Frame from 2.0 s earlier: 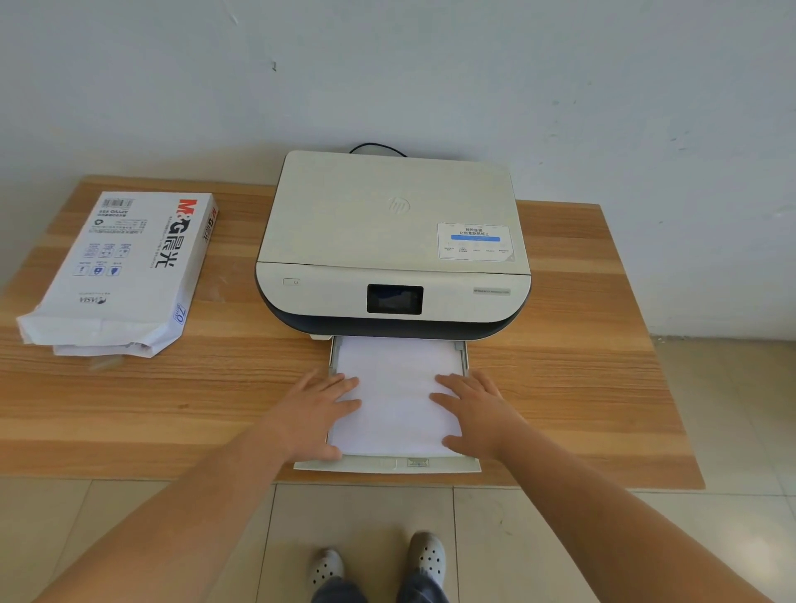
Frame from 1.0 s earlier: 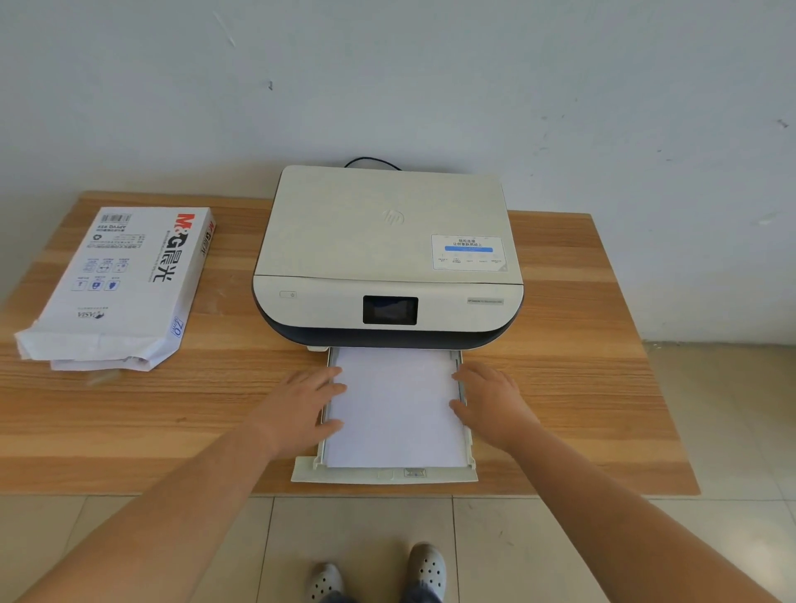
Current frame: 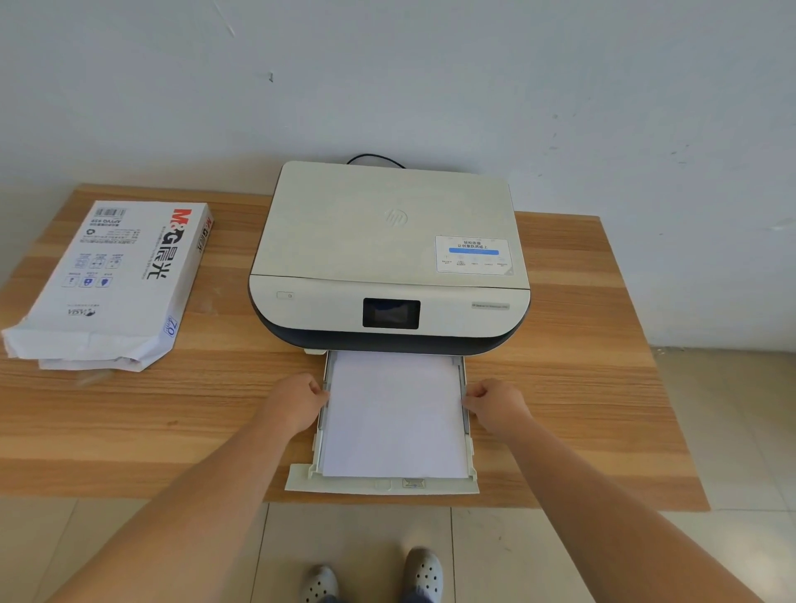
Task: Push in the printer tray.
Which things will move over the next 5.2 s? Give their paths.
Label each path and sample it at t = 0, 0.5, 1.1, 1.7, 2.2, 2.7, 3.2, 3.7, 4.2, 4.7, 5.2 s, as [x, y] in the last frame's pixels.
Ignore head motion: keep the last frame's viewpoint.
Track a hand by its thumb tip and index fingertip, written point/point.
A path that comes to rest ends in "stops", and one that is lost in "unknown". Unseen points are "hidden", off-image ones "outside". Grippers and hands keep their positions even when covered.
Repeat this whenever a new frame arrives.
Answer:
left hand: [325, 389]/[321, 398] [326, 390]/[323, 397] [325, 390]/[323, 399] [327, 389]/[325, 397] [336, 387]/[323, 397] [334, 388]/[324, 397] [325, 387]/[323, 397] [325, 387]/[326, 396] [325, 386]/[326, 396] [325, 385]/[325, 396] [328, 420]/[321, 422]
right hand: [468, 401]/[466, 402] [470, 397]/[471, 404] [468, 396]/[473, 402] [464, 396]/[470, 401] [456, 394]/[468, 401] [456, 395]/[468, 401] [467, 396]/[473, 402] [466, 395]/[469, 403] [465, 395]/[467, 402] [467, 395]/[469, 402] [459, 430]/[467, 427]

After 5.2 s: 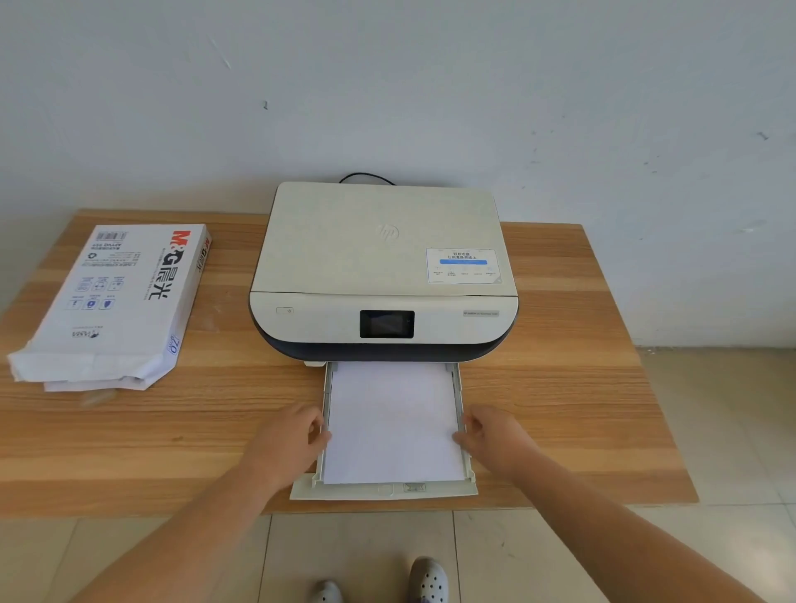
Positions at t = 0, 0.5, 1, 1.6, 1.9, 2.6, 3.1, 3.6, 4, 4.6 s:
white printing paper: [392, 421] [392, 421] [392, 421] [392, 421] [392, 421] [391, 409] [393, 396] [392, 385] [392, 381] [393, 377]
printer paper tray: [392, 438] [392, 438] [392, 438] [392, 436] [392, 433] [391, 420] [393, 408] [392, 395] [391, 388] [393, 383]
left hand: [330, 428]/[323, 431] [343, 512]/[335, 455] [329, 528]/[319, 468] [334, 512]/[319, 455] [336, 498]/[310, 441] [342, 473]/[322, 392] [344, 446]/[327, 370] [342, 418]/[328, 346] [343, 405]/[328, 336] [345, 394]/[330, 327]
right hand: [456, 433]/[464, 430] [444, 512]/[440, 458] [454, 510]/[452, 465] [454, 499]/[451, 448] [451, 498]/[450, 437] [454, 472]/[451, 394] [449, 443]/[455, 370] [445, 419]/[462, 349] [444, 405]/[462, 339] [445, 395]/[463, 330]

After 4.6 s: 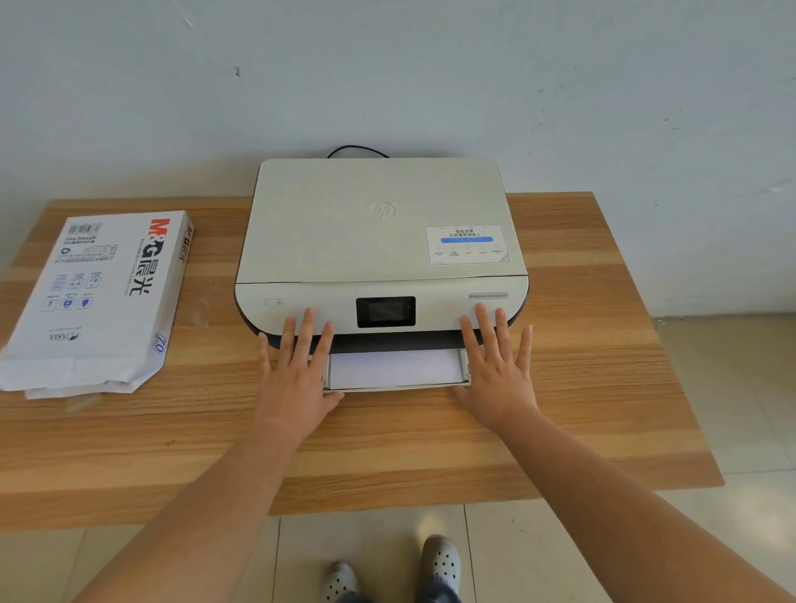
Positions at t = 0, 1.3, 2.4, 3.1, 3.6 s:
printer paper tray: [396, 374] [396, 363] [394, 353] [393, 352] hidden
left hand: [345, 389]/[324, 319] [344, 371]/[326, 304] [343, 362]/[337, 294] stops
right hand: [452, 385]/[469, 316] [450, 366]/[469, 294] [450, 356]/[464, 285] stops

